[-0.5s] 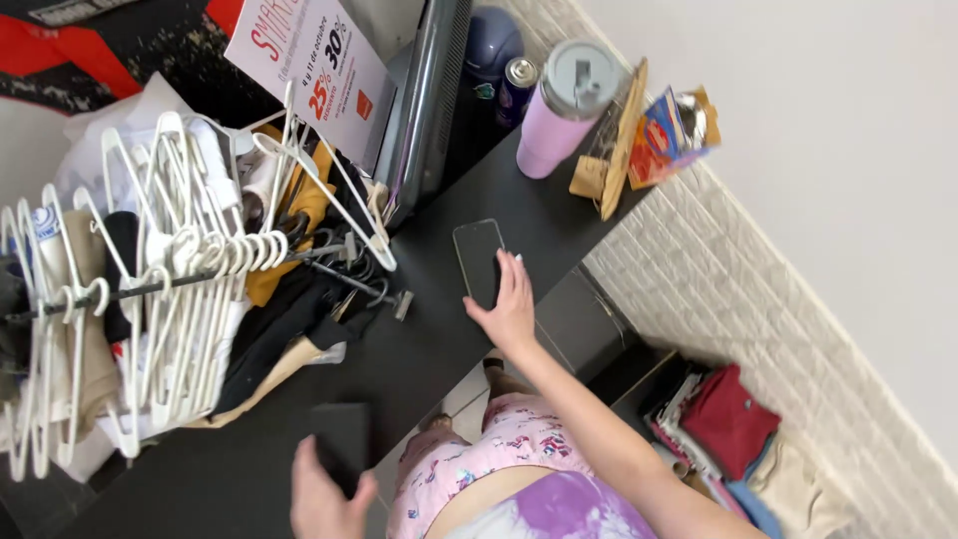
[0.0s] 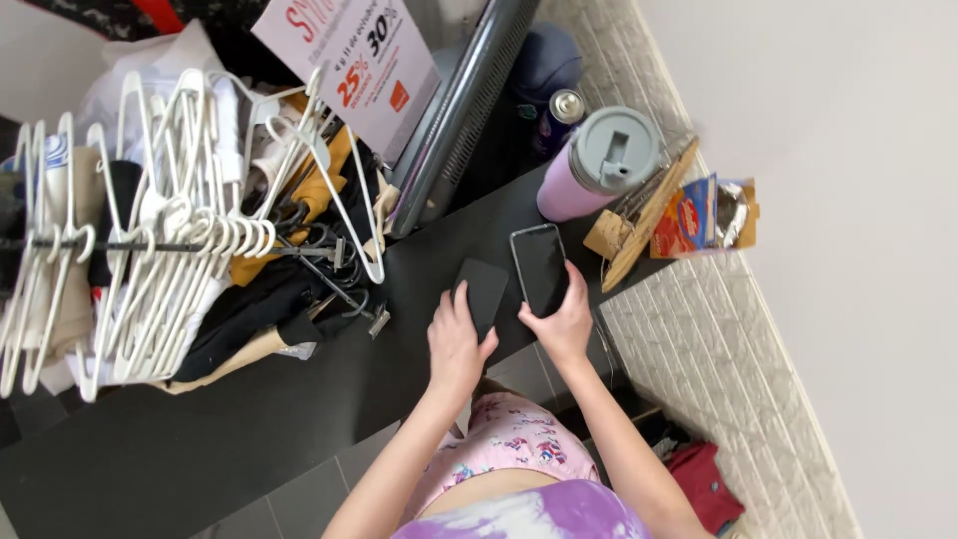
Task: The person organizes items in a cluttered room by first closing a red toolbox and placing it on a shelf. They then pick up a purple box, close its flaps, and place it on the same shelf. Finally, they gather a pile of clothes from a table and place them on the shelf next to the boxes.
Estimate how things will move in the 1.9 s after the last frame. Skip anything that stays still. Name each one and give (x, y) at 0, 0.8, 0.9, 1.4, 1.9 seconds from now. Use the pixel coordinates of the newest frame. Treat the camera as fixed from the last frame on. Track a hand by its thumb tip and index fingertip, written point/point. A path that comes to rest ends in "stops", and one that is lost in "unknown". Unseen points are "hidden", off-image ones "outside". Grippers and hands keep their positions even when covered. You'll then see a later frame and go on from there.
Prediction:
black smartphone: (481, 295) (488, 277) (485, 285) stops
left hand: (489, 333)/(460, 284) (501, 326)/(475, 293) (483, 354)/(469, 329) (385, 420)/(399, 409) (419, 433)/(429, 426)
right hand: (526, 308)/(566, 263) (530, 301)/(566, 258) (532, 303)/(565, 264) (530, 328)/(523, 324) (559, 459)/(555, 451)

